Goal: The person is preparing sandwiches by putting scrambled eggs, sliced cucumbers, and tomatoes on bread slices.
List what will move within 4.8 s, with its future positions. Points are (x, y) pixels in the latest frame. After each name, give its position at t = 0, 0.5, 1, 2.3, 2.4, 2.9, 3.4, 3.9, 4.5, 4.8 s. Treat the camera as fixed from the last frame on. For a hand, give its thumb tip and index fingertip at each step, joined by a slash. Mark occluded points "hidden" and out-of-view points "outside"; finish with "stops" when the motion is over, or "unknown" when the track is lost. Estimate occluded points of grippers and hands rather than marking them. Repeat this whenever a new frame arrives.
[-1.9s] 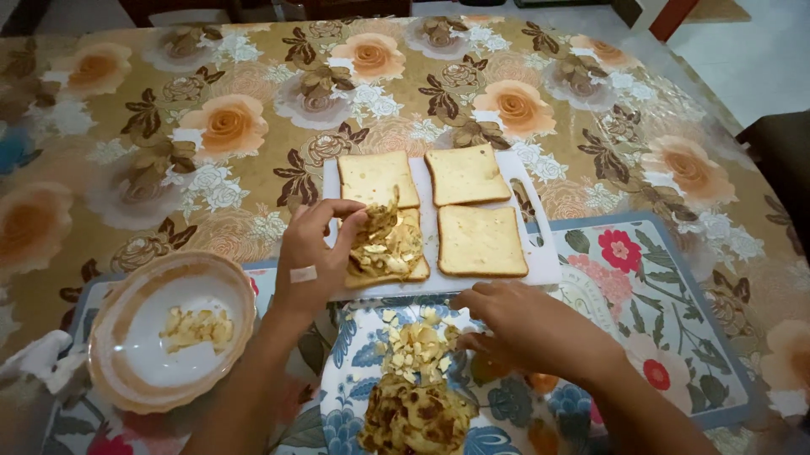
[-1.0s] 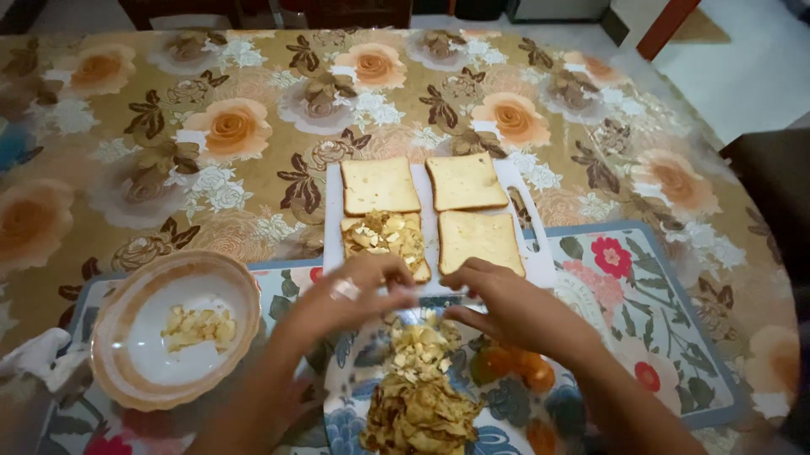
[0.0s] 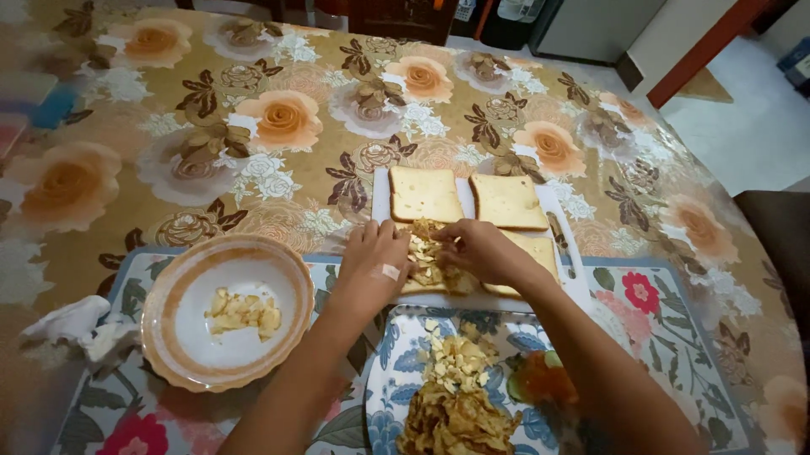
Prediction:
yellow scrambled egg portion: (427, 255) (429, 257) (439, 256) (439, 256) (439, 256) (413, 269) (418, 258) (436, 258) stops
left hand: (414, 264)/(406, 244) (419, 253)/(409, 248) (422, 256)/(421, 236) (490, 368)/(490, 364) (461, 327)/(459, 324) (388, 260)/(391, 250) (388, 260)/(389, 256) (386, 262)/(388, 257) (415, 276)/(406, 262) (415, 270)/(405, 261)
right hand: (443, 258)/(437, 240) (445, 247)/(442, 232) (465, 315)/(452, 310) (494, 301)/(487, 289) (478, 287)/(475, 279) (412, 265)/(399, 248) (419, 261)/(414, 246) (458, 270)/(452, 268) (461, 347)/(457, 338) (469, 363)/(459, 357)

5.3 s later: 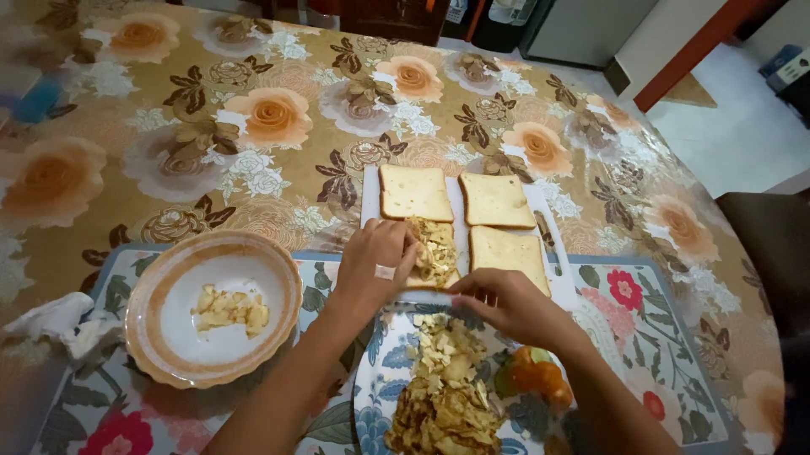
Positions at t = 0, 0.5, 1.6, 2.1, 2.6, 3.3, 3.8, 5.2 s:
browned scrambled egg piece: (407, 245) (407, 245) (407, 245) (407, 245) (404, 243) (401, 249) (439, 268) hidden
left hand: (415, 248)/(405, 243) (419, 235)/(414, 234) (422, 258)/(415, 247) (396, 246)/(397, 226) (375, 250)/(375, 232) (373, 242)/(376, 223) (383, 232)/(384, 216) (468, 438)/(466, 411)
right hand: (456, 305)/(453, 298) (431, 246)/(430, 235) (474, 440)/(463, 422) outside/(446, 443) (417, 239)/(433, 226) (414, 233)/(410, 223) (456, 266)/(456, 267) (498, 341)/(494, 318)

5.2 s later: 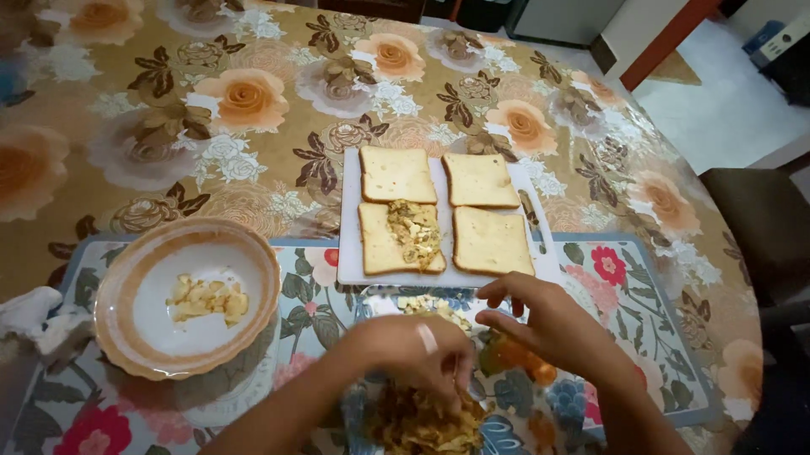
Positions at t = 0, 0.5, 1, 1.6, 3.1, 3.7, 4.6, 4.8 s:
left hand: (453, 416)/(452, 390) (387, 234)/(379, 221) (378, 238)/(377, 233) (389, 239)/(378, 229) (389, 236)/(380, 233) (378, 238)/(380, 229) (391, 233)/(382, 227) (397, 236)/(387, 228)
right hand: (482, 320)/(478, 297) (426, 247)/(415, 228) (417, 246)/(404, 235) (420, 249)/(415, 244) (449, 333)/(442, 328) (419, 258)/(411, 252) (449, 338)/(438, 333) (451, 332)/(441, 325)

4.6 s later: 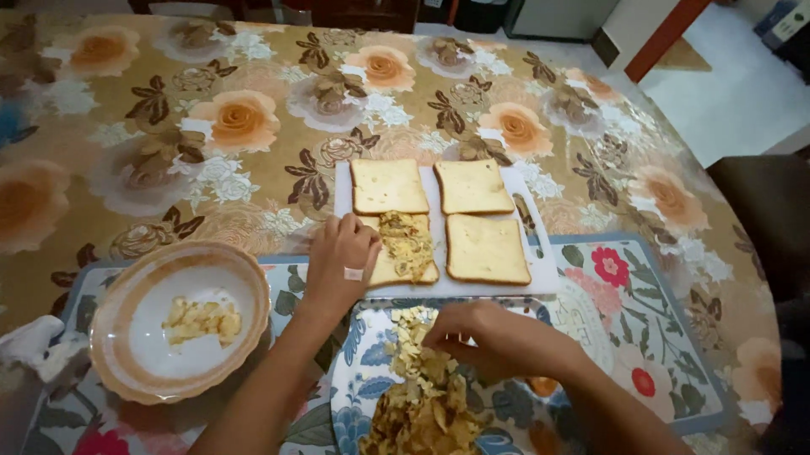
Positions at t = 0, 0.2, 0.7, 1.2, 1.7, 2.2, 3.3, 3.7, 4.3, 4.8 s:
yellow scrambled egg portion: (406, 244) (406, 244) (406, 244) (406, 244) (409, 246) (439, 272) (425, 438) hidden hidden hidden
left hand: (382, 246)/(374, 240) (387, 249)/(378, 241) (408, 285)/(397, 281) (423, 349)/(432, 353) (397, 228)/(384, 217) (418, 279)/(405, 269) (399, 430)/(392, 411) (410, 362)/(399, 350) (411, 259)/(403, 253) (450, 408)/(445, 398)
right hand: (439, 353)/(428, 348) (441, 347)/(431, 340) (485, 307)/(473, 298) (496, 285)/(490, 282) (490, 299)/(487, 284) (501, 295)/(494, 276) (463, 439)/(457, 434) (486, 406)/(473, 384) (508, 265)/(501, 254) (514, 235)/(517, 232)

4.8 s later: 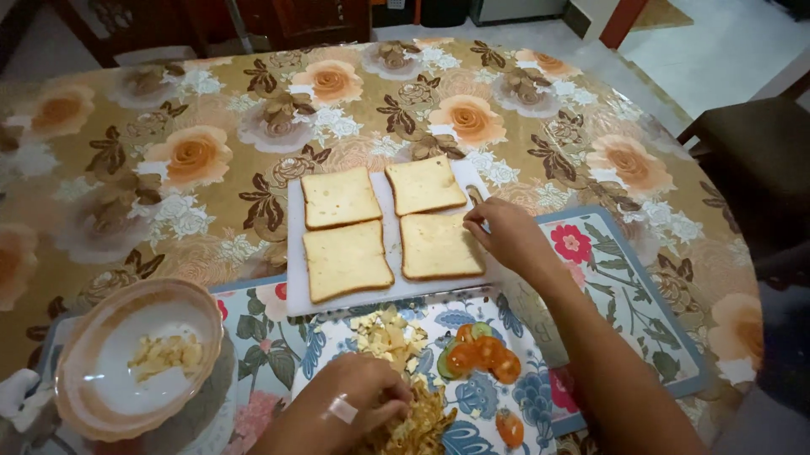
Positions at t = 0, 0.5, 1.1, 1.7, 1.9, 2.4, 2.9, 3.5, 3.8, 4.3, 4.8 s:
left hand: (405, 413)/(402, 404) (408, 407)/(398, 398) (316, 289)/(311, 278) (326, 259)/(319, 259) (332, 265)/(327, 265) (345, 267)/(334, 266) (377, 365)/(380, 355) (327, 204)/(322, 199) (334, 192)/(330, 191) (337, 199)/(331, 201) (336, 217)/(330, 216)
right hand: (466, 229)/(469, 225) (458, 231)/(463, 229) (408, 360)/(402, 356) (410, 351)/(407, 335) (411, 349)/(408, 332) (416, 353)/(412, 335) (423, 351)/(415, 325) (432, 344)/(423, 316) stops

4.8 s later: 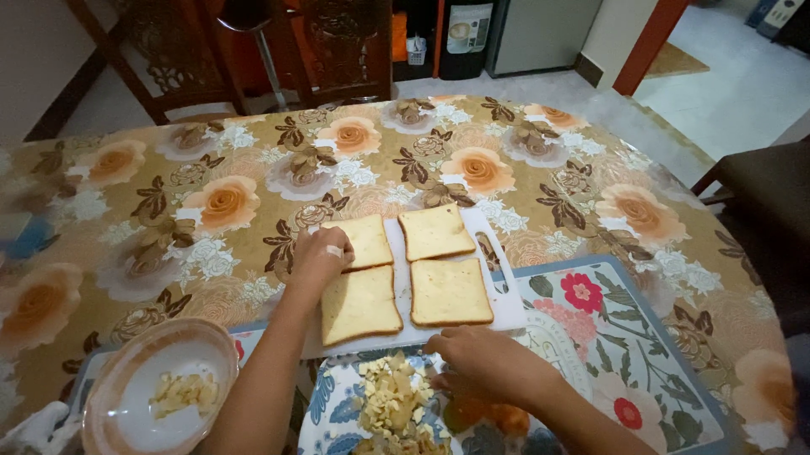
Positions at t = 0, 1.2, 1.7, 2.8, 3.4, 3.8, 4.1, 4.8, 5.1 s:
left hand: (353, 257)/(346, 256) (354, 233)/(350, 234) (391, 402)/(395, 391) (347, 386)/(347, 354) (354, 389)/(353, 349) (357, 389)/(357, 351) stops
right hand: (437, 386)/(432, 357) (435, 382)/(436, 358) (437, 389)/(430, 358) (469, 371)/(468, 346) (464, 371)/(460, 349) (460, 375)/(457, 353) (459, 375)/(455, 355) (454, 379)/(453, 360) (452, 383)/(449, 363)

